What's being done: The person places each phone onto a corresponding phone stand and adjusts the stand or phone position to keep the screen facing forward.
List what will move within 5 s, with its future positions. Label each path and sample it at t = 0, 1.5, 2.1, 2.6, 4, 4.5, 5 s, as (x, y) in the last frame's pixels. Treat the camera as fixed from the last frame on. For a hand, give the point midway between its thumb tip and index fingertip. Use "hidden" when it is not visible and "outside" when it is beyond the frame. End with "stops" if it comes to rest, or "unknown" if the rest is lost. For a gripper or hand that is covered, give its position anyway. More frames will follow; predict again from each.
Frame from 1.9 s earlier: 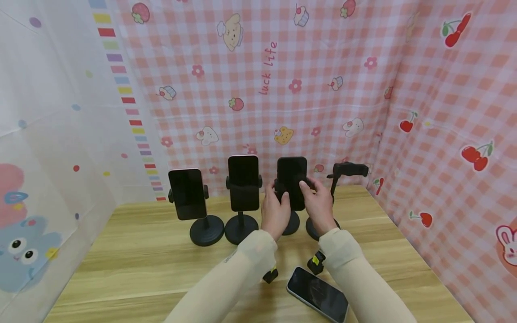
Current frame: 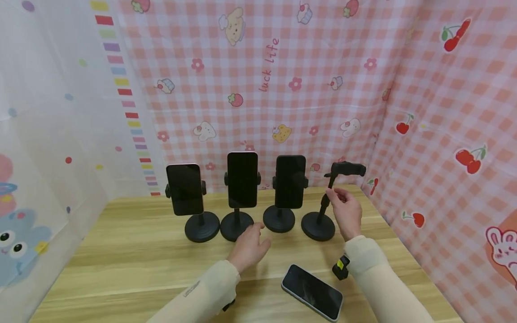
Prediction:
left hand: (265, 229) (268, 239) (271, 242) (273, 244) (307, 283) (313, 287) (318, 293)
right hand: (326, 186) (328, 184) (328, 183) (344, 167) (332, 166) (334, 167) (349, 177)

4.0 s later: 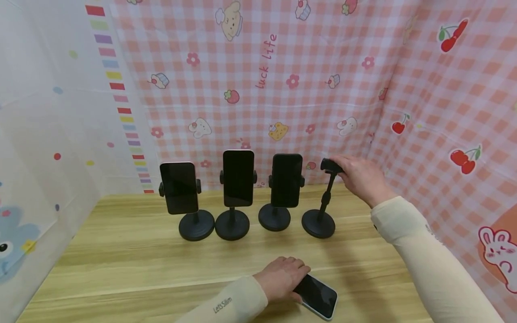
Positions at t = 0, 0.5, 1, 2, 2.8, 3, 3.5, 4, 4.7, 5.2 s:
smartphone with pale blue edge: (311, 293) (312, 292) (312, 293) (310, 291) (299, 289) (299, 290) (299, 280) (295, 279) (293, 266) (301, 240)
left hand: (303, 282) (308, 285) (313, 292) (314, 293) (309, 283) (305, 269) (306, 271) (290, 277) (288, 267) (296, 241)
right hand: (329, 166) (331, 166) (345, 176) (335, 199) (334, 202) (334, 202) (333, 202) (334, 202) (334, 189) (339, 177)

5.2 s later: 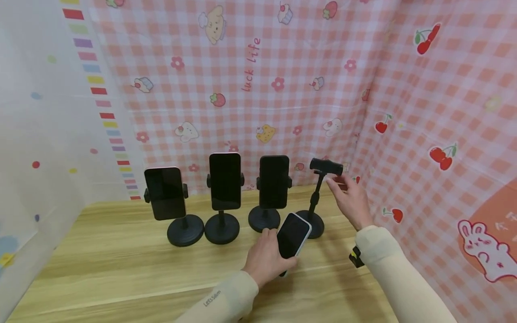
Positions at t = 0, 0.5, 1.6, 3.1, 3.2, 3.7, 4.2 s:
smartphone with pale blue edge: (290, 240) (300, 224) (316, 181) (328, 168) stops
left hand: (285, 242) (295, 225) (312, 185) (324, 173) (322, 169) stops
right hand: (325, 177) (328, 171) (333, 165) stops

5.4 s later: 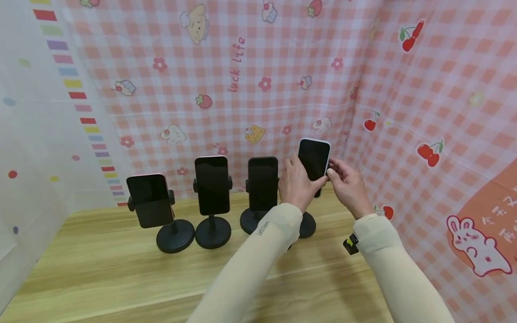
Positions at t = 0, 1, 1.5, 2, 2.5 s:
left hand: (308, 166) (299, 161) stops

